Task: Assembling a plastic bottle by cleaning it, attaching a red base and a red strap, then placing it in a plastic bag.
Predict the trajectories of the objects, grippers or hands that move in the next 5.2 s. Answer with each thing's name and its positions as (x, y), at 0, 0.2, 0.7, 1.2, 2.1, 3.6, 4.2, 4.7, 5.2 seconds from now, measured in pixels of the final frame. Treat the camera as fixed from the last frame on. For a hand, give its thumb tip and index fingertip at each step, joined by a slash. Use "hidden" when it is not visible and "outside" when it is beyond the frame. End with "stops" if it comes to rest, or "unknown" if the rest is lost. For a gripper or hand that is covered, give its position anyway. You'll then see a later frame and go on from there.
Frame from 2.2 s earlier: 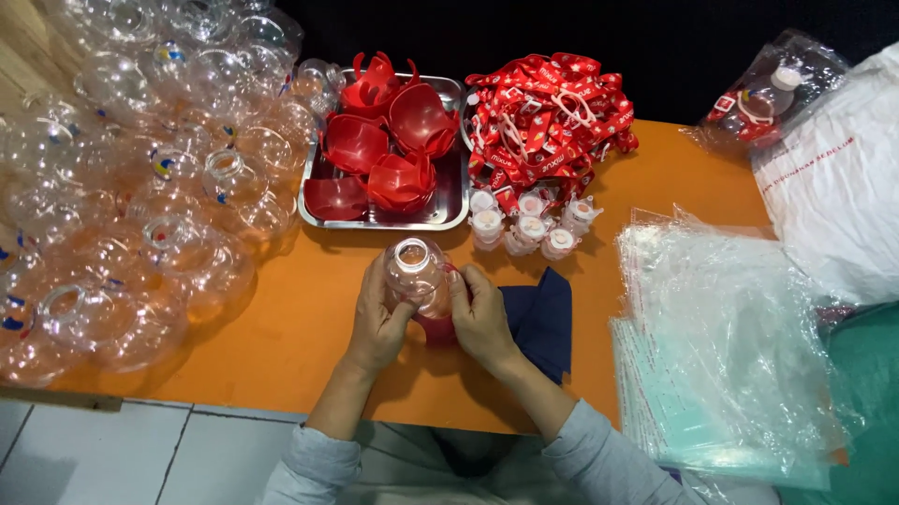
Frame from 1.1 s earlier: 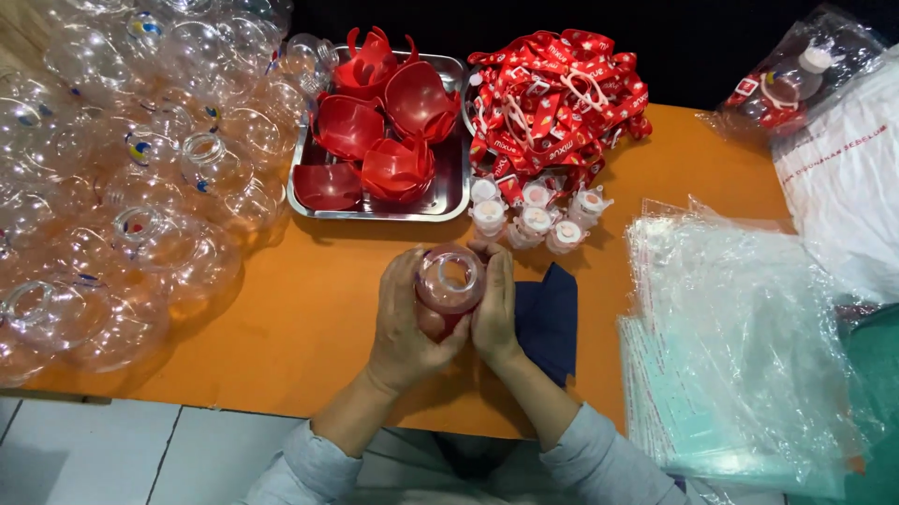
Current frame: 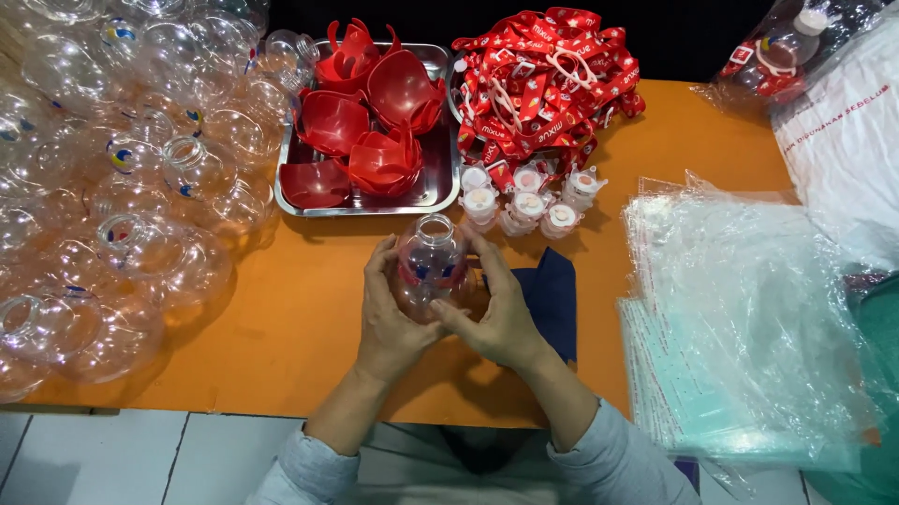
red printed strap with pink ring: hidden hidden hidden hidden hidden (566, 73) outside (593, 181) (530, 236)
left hand: (465, 314)/(399, 251) (466, 309)/(416, 244) (455, 315)/(416, 244) (451, 316)/(419, 247) (457, 317)/(410, 246) (448, 306)/(377, 219) (393, 297)/(368, 234) unknown
right hand: (433, 306)/(464, 221) (433, 304)/(468, 215) (429, 306)/(462, 222) (426, 310)/(468, 228) (431, 321)/(470, 247) (541, 118)/(566, 90) outside (688, 49)/(671, 47) (584, 222)/(573, 202)

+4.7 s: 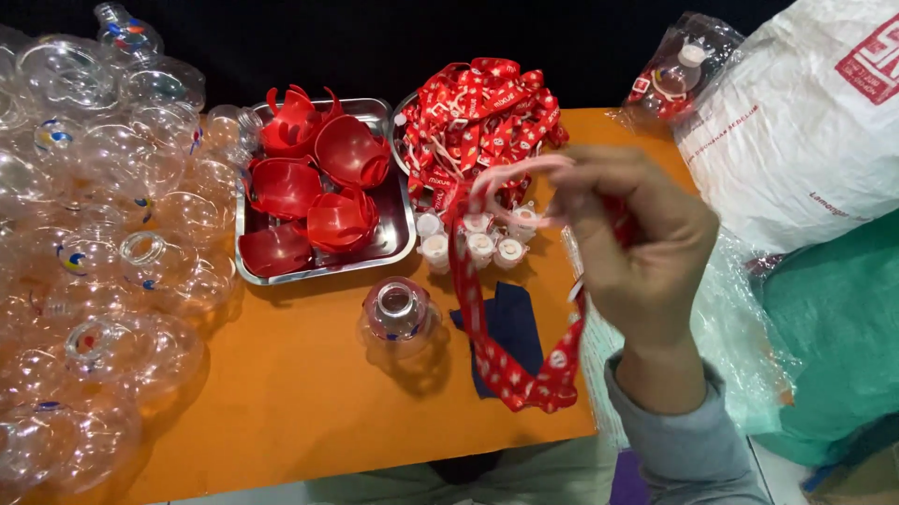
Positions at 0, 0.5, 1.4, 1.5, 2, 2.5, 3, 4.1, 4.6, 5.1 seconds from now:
red printed strap with pink ring: (517, 288) (477, 329) (433, 372) (434, 374) (430, 395) (470, 398) (475, 375) (499, 375) (464, 397) (423, 388)
right hand: (569, 187)/(556, 189) (516, 312)/(506, 298) (523, 349)/(498, 335) (527, 357)/(501, 335) (514, 365)/(496, 347) (491, 399)/(464, 364) (513, 379)/(502, 359) (573, 327)/(557, 319) (480, 365)/(466, 368) (429, 341)/(432, 341)

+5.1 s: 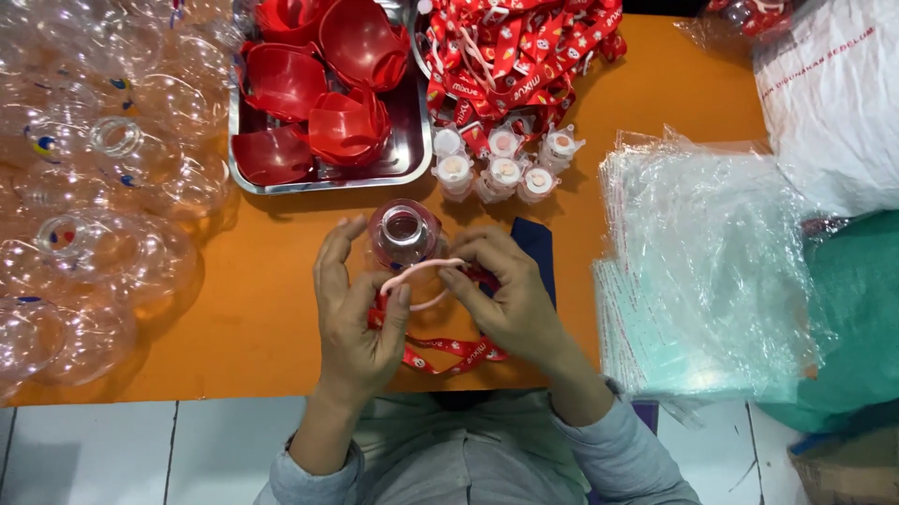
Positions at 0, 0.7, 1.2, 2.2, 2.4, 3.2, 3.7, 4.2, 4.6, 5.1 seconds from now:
red printed strap with pink ring: (433, 320) (412, 305) (406, 308) (417, 318) stops
left hand: (402, 281)/(394, 289) (383, 244)/(378, 238) (367, 235)/(369, 243) (366, 226)/(364, 243) (364, 226)/(363, 243) (368, 228)/(367, 247) (366, 224)/(366, 242) (368, 222)/(367, 238) (369, 227)/(363, 243) (372, 240)/(366, 255)
right hand: (443, 269)/(446, 270) (420, 228)/(423, 230) (420, 216)/(426, 229) (429, 205)/(437, 230) (430, 206)/(437, 229) (437, 215)/(435, 227) (445, 214)/(448, 232) (445, 223)/(453, 244) (444, 224)/(457, 252) (442, 226)/(459, 251)

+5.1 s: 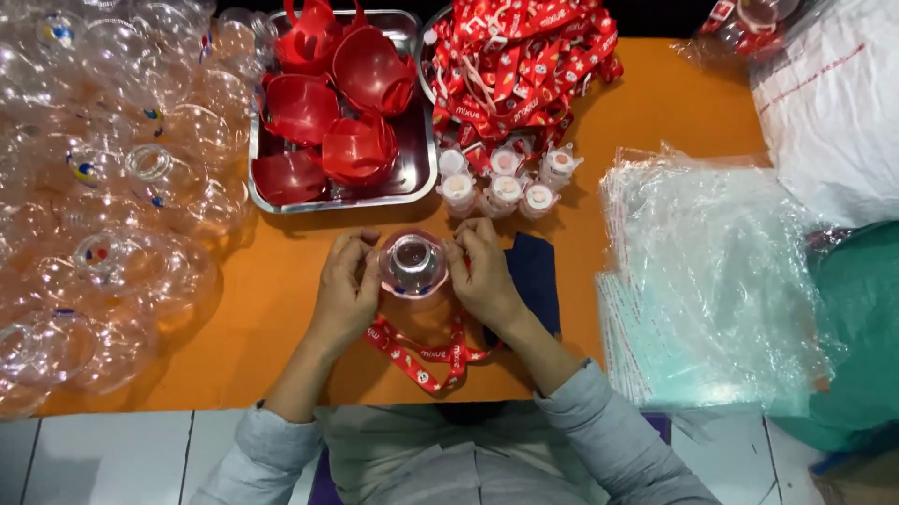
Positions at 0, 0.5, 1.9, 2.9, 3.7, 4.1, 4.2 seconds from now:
red printed strap with pink ring: (423, 334) (422, 336) (418, 333) (437, 301) stops
left hand: (380, 254)/(375, 268) (373, 255)/(375, 279) (373, 275)/(380, 294) (350, 263)/(352, 272) (336, 300)/(332, 267) (397, 332)/(392, 311) (396, 337)/(393, 311)
right hand: (447, 240)/(464, 264) (443, 240)/(454, 270) (416, 313)/(427, 244) (514, 283)/(517, 266) (532, 298)/(545, 278) (460, 348)/(461, 314) (456, 346)/(456, 309)

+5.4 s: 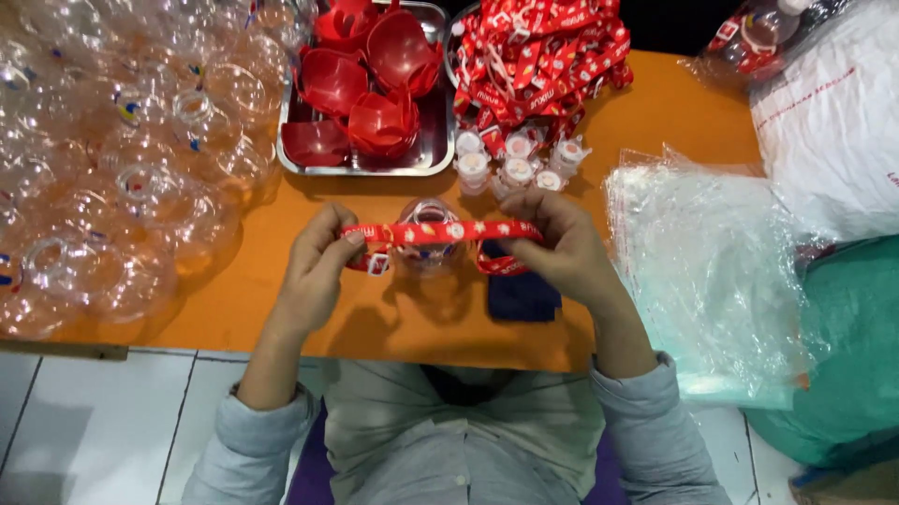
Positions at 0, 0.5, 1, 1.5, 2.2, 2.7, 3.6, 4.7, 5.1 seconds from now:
red printed strap with pink ring: (433, 243) (422, 233) (426, 243) (428, 257) (434, 263) (417, 265) (418, 271) (432, 275) (438, 270)
left hand: (357, 235)/(359, 240) (349, 257)/(345, 228) (367, 288)/(349, 245) (387, 294)/(361, 261) (418, 302)/(414, 297) (368, 294)/(373, 285) (398, 301)/(396, 300) (432, 289)/(425, 285) (452, 292)/(446, 285)
right hand: (500, 241)/(503, 212) (501, 229)/(503, 218) (498, 261)/(504, 243) (470, 286)/(475, 268) (458, 286)/(462, 273) (459, 281)/(461, 271) (453, 288)/(454, 275) (437, 298)/(441, 276) (433, 294)/(438, 272)

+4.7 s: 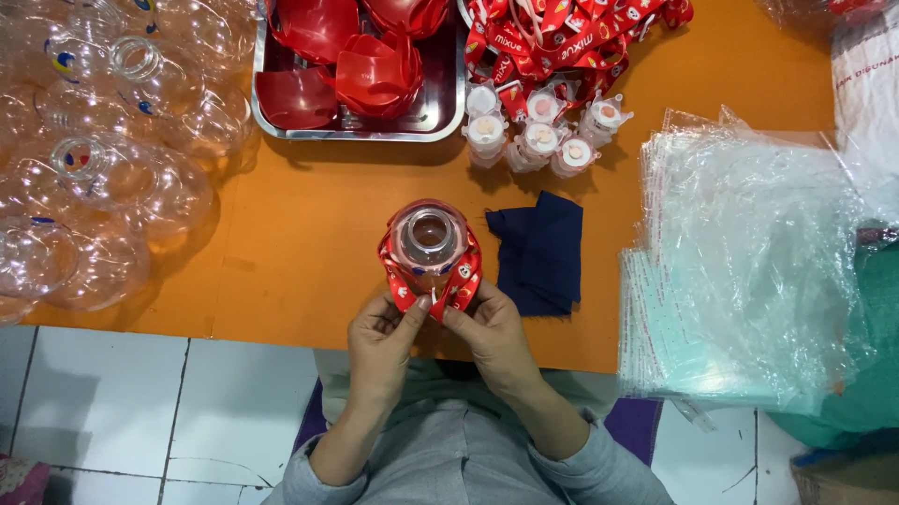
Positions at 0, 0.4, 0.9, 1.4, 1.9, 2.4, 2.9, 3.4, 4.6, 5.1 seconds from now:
left hand: (429, 297)/(422, 289) (451, 306)/(445, 295) (420, 288)/(428, 276) (428, 282)/(404, 268) (438, 295)/(426, 296) (432, 294)/(429, 292) (421, 290)/(427, 298) (414, 291)/(407, 291) (440, 322)/(382, 263) (443, 323)/(397, 278)
right hand: (434, 308)/(440, 280) (428, 307)/(435, 279) (441, 295)/(441, 291) (455, 279)/(460, 289) (451, 279)/(459, 285) (447, 281)/(454, 284) (457, 285)/(461, 298) (493, 266)/(499, 256) (502, 323)/(491, 305) (492, 349)/(492, 346)

